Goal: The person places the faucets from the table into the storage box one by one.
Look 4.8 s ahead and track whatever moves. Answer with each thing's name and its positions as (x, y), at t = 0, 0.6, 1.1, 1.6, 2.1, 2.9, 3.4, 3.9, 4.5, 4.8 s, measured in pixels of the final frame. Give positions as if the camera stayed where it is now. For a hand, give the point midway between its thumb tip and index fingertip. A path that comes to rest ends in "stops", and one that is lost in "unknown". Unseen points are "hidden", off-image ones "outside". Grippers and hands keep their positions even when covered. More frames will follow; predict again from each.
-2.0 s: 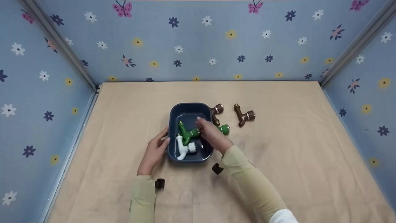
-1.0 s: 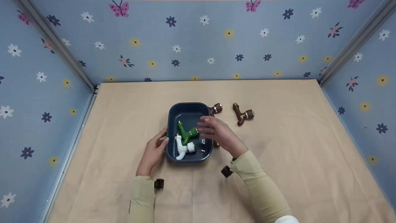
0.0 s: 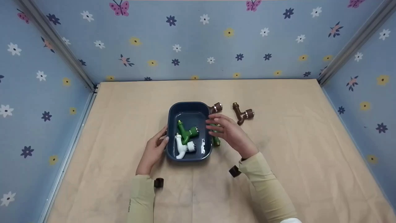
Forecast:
right hand: (207, 115) (212, 114) (219, 113) (225, 113) (231, 114) (244, 116) (250, 118) (254, 119) (257, 116) (256, 114)

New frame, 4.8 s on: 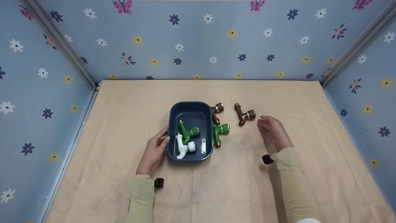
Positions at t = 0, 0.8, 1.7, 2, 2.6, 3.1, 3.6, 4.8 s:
right hand: (257, 115) (256, 109) (251, 108) (251, 108) (250, 109) (248, 111) (249, 112) (250, 116)

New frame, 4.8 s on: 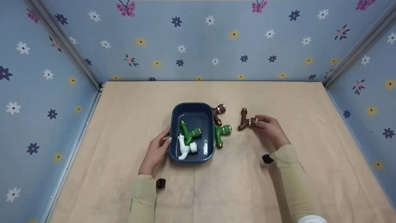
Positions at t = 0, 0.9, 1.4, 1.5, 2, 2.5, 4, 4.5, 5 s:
brown faucet: (247, 121) (250, 126) (248, 126) (247, 125) (242, 126) (235, 126) (213, 131) (206, 132) (199, 135)
right hand: (251, 117) (254, 122) (253, 122) (252, 122) (247, 122) (240, 122) (217, 126) (212, 127) (204, 129)

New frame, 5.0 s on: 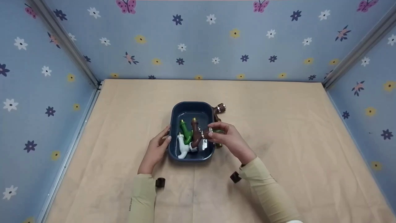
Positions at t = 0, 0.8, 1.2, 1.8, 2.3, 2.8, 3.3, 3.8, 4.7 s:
brown faucet: (199, 134) (189, 140) (187, 142) (186, 144) (185, 144) (185, 144) (185, 145) (187, 145) (189, 146)
right hand: (204, 128) (194, 133) (191, 135) (189, 137) (188, 137) (186, 138) (188, 136) (194, 133) (197, 132)

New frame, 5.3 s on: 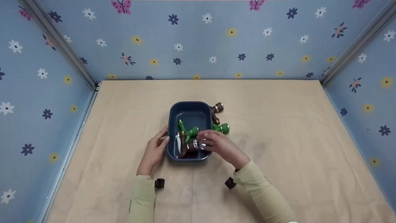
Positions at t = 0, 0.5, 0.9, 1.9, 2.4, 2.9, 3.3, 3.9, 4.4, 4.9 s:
right hand: (197, 132) (202, 131) (208, 128) (223, 126) (230, 127) (235, 129) (239, 131) (239, 132) (238, 128) (234, 126)

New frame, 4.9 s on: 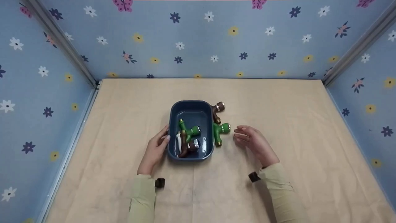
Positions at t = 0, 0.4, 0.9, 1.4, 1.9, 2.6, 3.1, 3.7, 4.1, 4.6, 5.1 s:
right hand: (235, 126) (234, 124) (232, 122) (231, 121) (229, 120) (226, 121) (226, 120) (227, 120) (225, 120) (224, 120) (222, 122)

